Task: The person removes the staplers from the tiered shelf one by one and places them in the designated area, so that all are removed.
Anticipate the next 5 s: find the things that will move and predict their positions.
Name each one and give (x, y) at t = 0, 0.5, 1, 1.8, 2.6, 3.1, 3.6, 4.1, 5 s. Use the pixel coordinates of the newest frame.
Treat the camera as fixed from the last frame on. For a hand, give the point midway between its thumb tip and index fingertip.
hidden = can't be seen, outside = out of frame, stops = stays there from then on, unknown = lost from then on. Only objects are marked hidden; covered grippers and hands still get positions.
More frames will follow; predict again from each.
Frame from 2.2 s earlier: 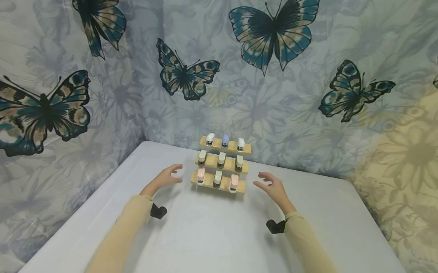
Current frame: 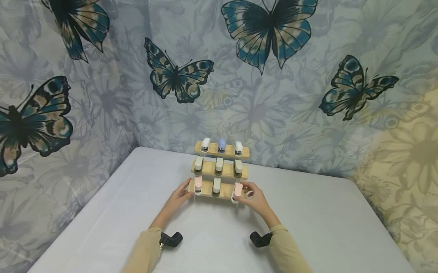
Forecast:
pink mini stapler: (237, 191) (246, 193) (259, 199) (261, 204) stops
right hand: (244, 191) (252, 193) (267, 198) (268, 203) (276, 193) (239, 192) (224, 184) (224, 185) (231, 190)

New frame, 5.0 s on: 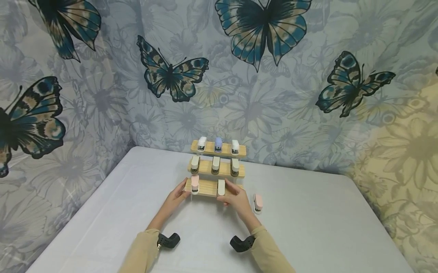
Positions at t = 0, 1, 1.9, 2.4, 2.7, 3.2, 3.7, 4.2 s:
pale green mini stapler: (221, 188) (259, 193) (278, 205) stops
right hand: (228, 189) (267, 192) (285, 206) (286, 207) (286, 207) (288, 206) (295, 190) (255, 194)

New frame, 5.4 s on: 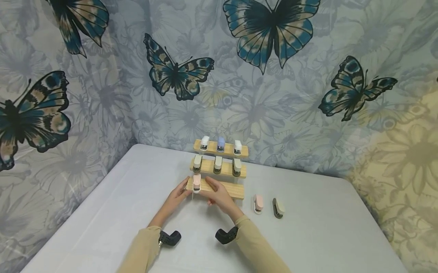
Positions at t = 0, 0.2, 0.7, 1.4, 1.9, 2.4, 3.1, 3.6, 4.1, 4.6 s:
pink mini stapler: (196, 182) (197, 182) (197, 182) (197, 183) (205, 186) (218, 192) (258, 197) (290, 203) (299, 209) (300, 211)
right hand: (209, 184) (205, 181) (203, 180) (204, 182) (212, 186) (226, 191) (267, 197) (300, 201) (308, 207) (311, 210)

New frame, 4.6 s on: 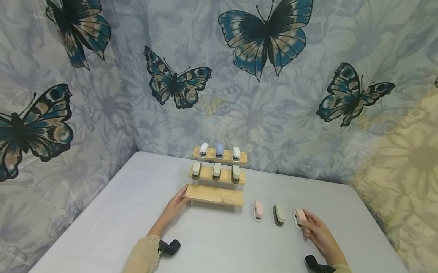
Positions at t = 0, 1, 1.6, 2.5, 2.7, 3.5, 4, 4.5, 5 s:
pale green mini stapler: (235, 174) (235, 174) (236, 173) (236, 174) (236, 176) (244, 187) (255, 216) (261, 242) (261, 244)
right hand: (311, 217) (268, 182) (246, 169) (245, 175) (245, 176) (253, 186) (263, 216) (269, 243) (267, 245)

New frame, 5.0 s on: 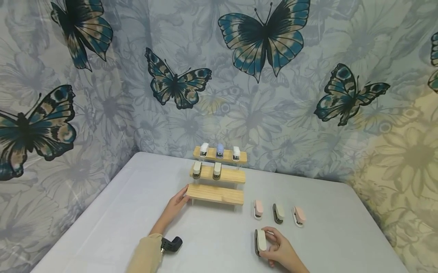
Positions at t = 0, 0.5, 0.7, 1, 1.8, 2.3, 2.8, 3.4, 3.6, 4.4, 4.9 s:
pale green mini stapler: (217, 171) (217, 171) (217, 171) (217, 171) (217, 171) (216, 170) (217, 169) (219, 172) (225, 176) (273, 217) (285, 244)
right hand: (267, 242) (268, 241) (268, 240) (283, 223) (242, 177) (227, 167) (224, 168) (226, 171) (232, 175) (281, 217) (293, 243)

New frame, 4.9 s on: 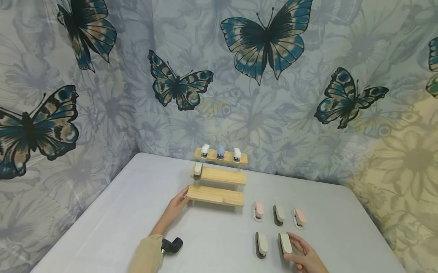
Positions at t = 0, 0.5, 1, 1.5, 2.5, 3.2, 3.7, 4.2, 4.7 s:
pale green mini stapler: (198, 171) (198, 171) (198, 171) (198, 171) (198, 171) (198, 169) (198, 172) (203, 175) (245, 199)
right hand: (294, 244) (291, 249) (293, 250) (294, 237) (220, 180) (208, 168) (204, 171) (211, 173) (250, 198)

